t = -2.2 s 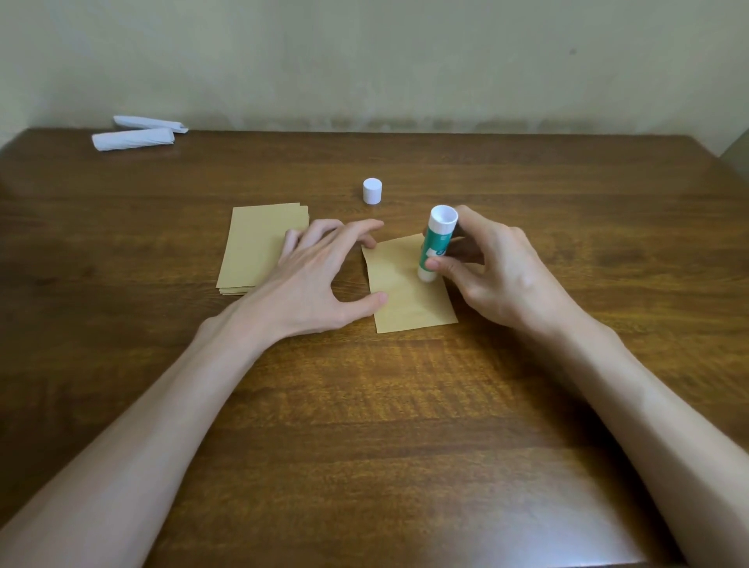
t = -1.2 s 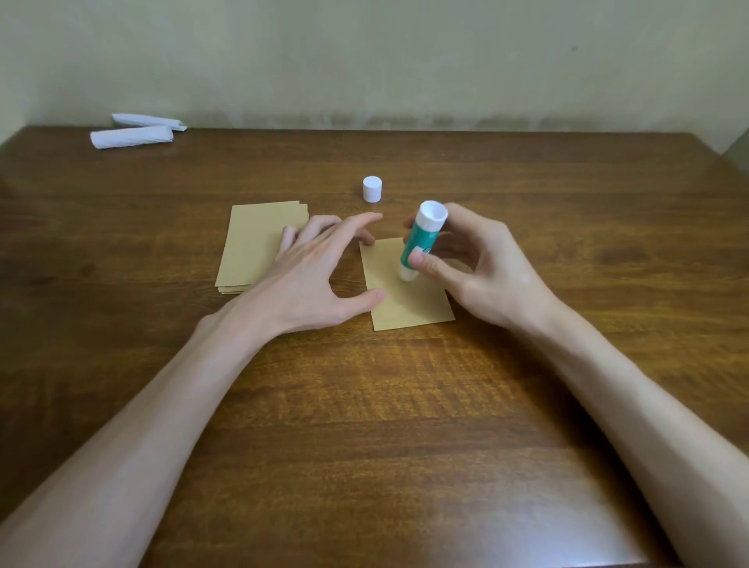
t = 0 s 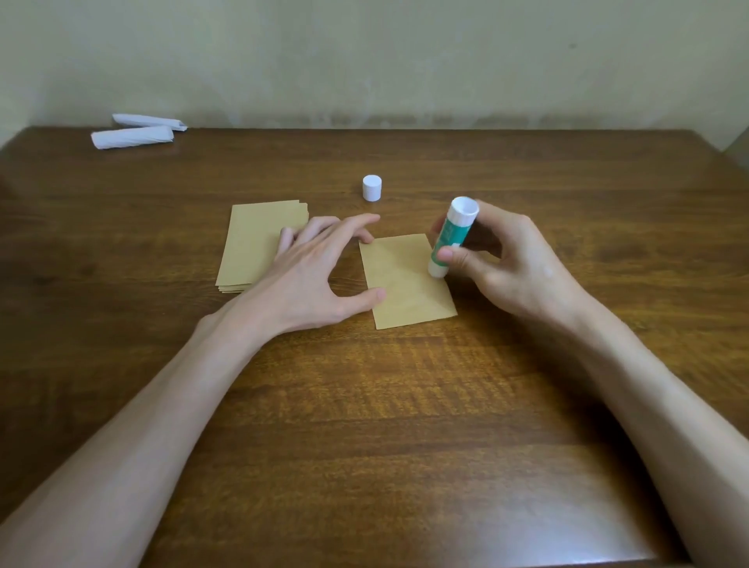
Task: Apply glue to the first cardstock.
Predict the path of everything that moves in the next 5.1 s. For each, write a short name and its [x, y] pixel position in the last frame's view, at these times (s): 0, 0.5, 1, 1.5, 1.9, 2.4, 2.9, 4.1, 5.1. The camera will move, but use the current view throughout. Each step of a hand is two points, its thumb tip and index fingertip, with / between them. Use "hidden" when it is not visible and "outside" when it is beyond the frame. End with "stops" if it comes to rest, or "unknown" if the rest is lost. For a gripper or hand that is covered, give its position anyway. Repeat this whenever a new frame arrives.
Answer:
green and white glue stick: [452, 237] [421, 245] [420, 248] [438, 245] [457, 232] [414, 244] [417, 249] [414, 242] [415, 249]
left hand: [383, 288]/[377, 215] [377, 284]/[374, 209] [377, 285]/[373, 210] [377, 286]/[374, 212] [378, 286]/[374, 212] [376, 280]/[371, 208] stops
right hand: [440, 253]/[439, 235] [415, 265]/[418, 230] [409, 264]/[416, 244] [430, 262]/[432, 239] [444, 245]/[448, 223] [408, 263]/[405, 232] [418, 264]/[412, 245] [408, 255]/[411, 234] [404, 264]/[412, 237]

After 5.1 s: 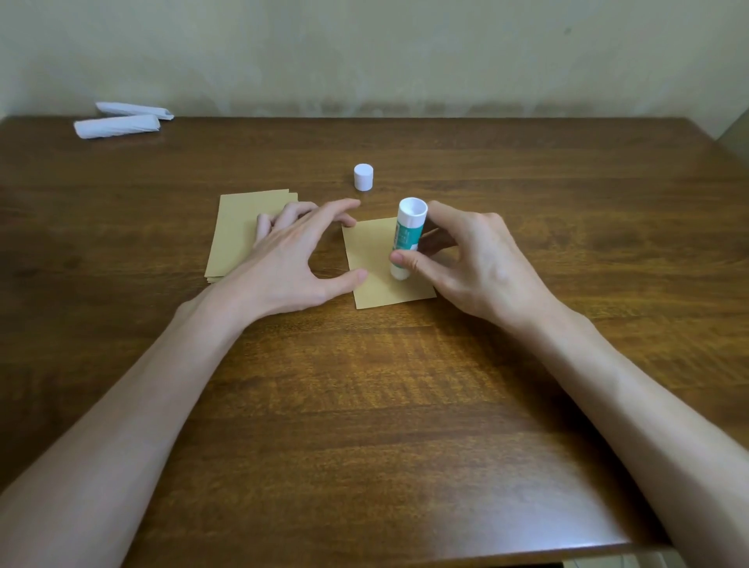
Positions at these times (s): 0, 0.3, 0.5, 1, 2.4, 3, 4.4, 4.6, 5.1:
green and white glue stick: [406, 238] [422, 236] [429, 234] [407, 238] [424, 232] [415, 243] [425, 245] [430, 249] [438, 265]
right hand: [394, 253]/[403, 226] [410, 249]/[422, 229] [416, 248]/[427, 226] [399, 252]/[395, 231] [415, 249]/[412, 229] [403, 264]/[407, 243] [416, 265]/[416, 246] [418, 271]/[419, 249] [437, 291]/[423, 263]

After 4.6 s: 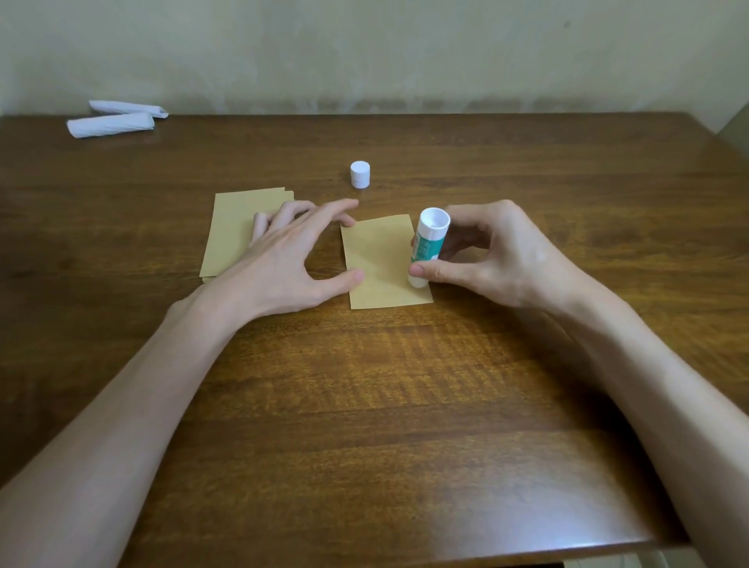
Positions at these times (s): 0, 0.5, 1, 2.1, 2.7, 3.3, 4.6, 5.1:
green and white glue stick: [427, 247] [436, 263] [445, 224] [414, 270] [382, 247] [366, 263] [354, 198] [354, 195]
left hand: [361, 270]/[359, 199] [360, 272]/[357, 201] [360, 272]/[358, 198] [362, 273]/[357, 199] [360, 271]/[358, 197] [357, 273]/[357, 197] [363, 274]/[335, 166] [366, 274]/[327, 156]
right hand: [416, 269]/[416, 247] [434, 289]/[421, 262] [439, 248]/[429, 229] [408, 299]/[412, 272] [378, 273]/[366, 244] [359, 284]/[361, 261] [341, 220]/[353, 188] [350, 213]/[354, 192]

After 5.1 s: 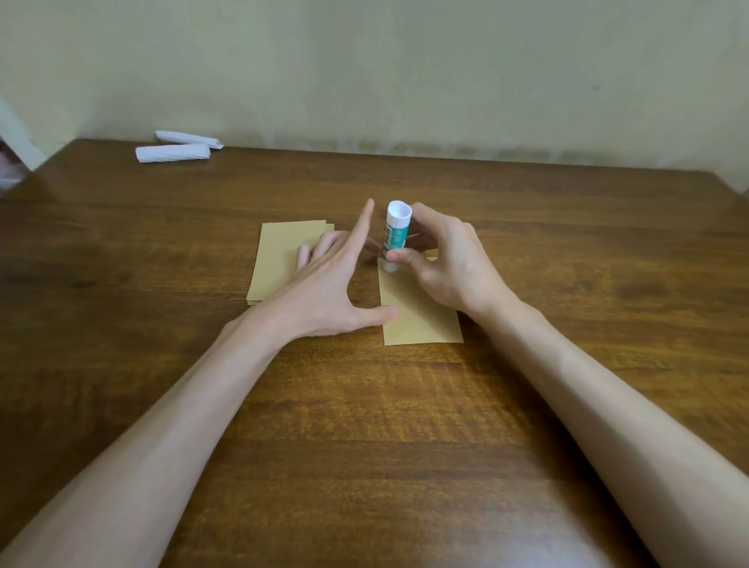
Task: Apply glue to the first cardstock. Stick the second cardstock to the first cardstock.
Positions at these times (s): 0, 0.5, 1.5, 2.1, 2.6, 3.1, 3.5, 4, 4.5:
green and white glue stick: [396, 235] [454, 198] [464, 224] [452, 204] [432, 198] stops
tan cardstock sheet: [284, 258] [284, 258] [284, 258] [284, 258] [284, 258] [308, 263] [324, 222] [438, 235] [428, 212]
left hand: [400, 309]/[372, 198] [399, 307]/[369, 194] [370, 252]/[383, 237] [321, 231]/[329, 205] [338, 243]/[343, 214] [323, 289]/[322, 241] [326, 222]/[322, 210] [381, 208]/[400, 207] [373, 232]/[377, 231]
right hand: [389, 250]/[395, 232] [441, 198]/[454, 186] [450, 231]/[461, 222] [447, 211]/[456, 193] [425, 207]/[439, 186] [435, 214]/[462, 186] [415, 248]/[422, 233] [402, 257]/[408, 257] [430, 241]/[419, 242]

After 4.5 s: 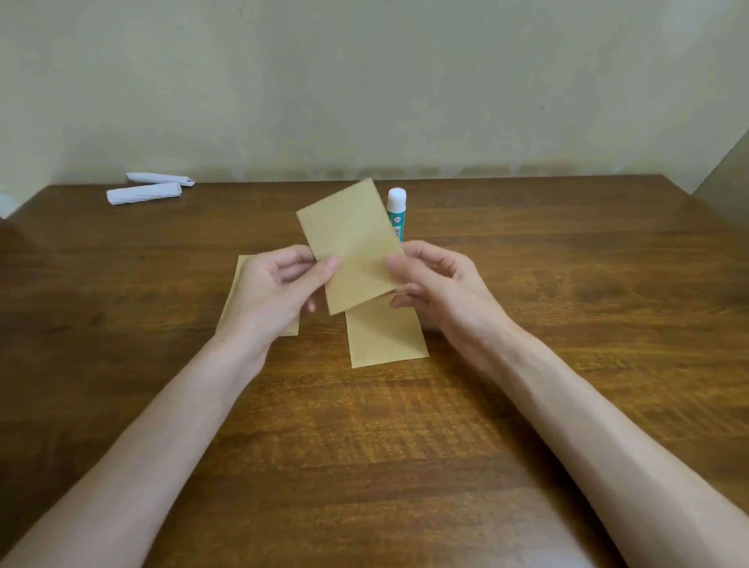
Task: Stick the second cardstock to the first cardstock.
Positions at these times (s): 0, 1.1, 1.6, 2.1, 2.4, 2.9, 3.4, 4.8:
tan cardstock sheet: [352, 246] [381, 312] stops
left hand: [333, 260]/[337, 257] [317, 275]/[328, 264] [317, 276]/[328, 264] [308, 271]/[317, 252] [309, 272]/[319, 256] [321, 284]/[326, 262] [318, 282]/[325, 259] [358, 318]/[349, 275]
right hand: [385, 264]/[378, 265] [391, 289]/[407, 276] [388, 289]/[404, 275] [394, 288]/[410, 270] [391, 290]/[407, 270] stops

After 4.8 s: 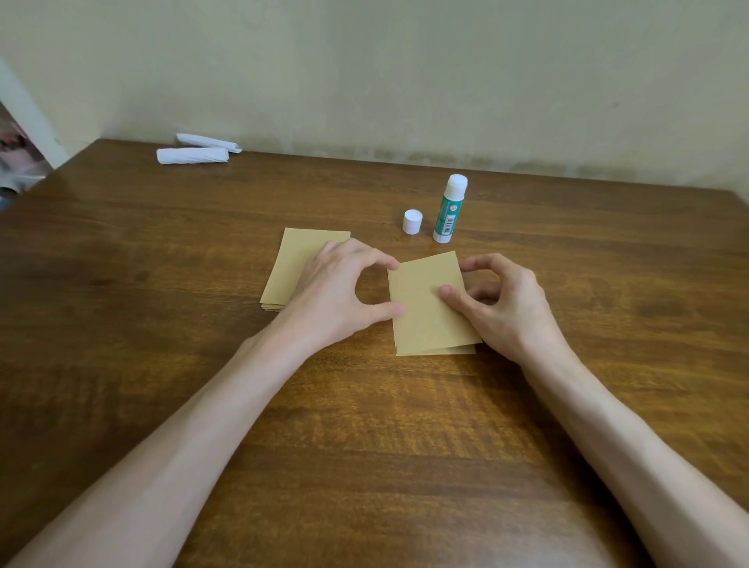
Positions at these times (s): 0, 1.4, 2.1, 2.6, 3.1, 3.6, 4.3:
tan cardstock sheet: [432, 303] [423, 311] [425, 312] [425, 313] [407, 314] [405, 323] [429, 313]
left hand: [406, 305]/[399, 260] [423, 323]/[409, 285] [406, 311]/[407, 263] [417, 319]/[421, 267] [410, 303]/[399, 253] [411, 286]/[398, 251] [421, 297]/[424, 293]
right hand: [440, 282]/[459, 264] [422, 308]/[422, 284] [435, 287]/[430, 248] [435, 286]/[433, 254] [414, 328]/[431, 273] [429, 332]/[425, 276] [448, 277]/[447, 263]

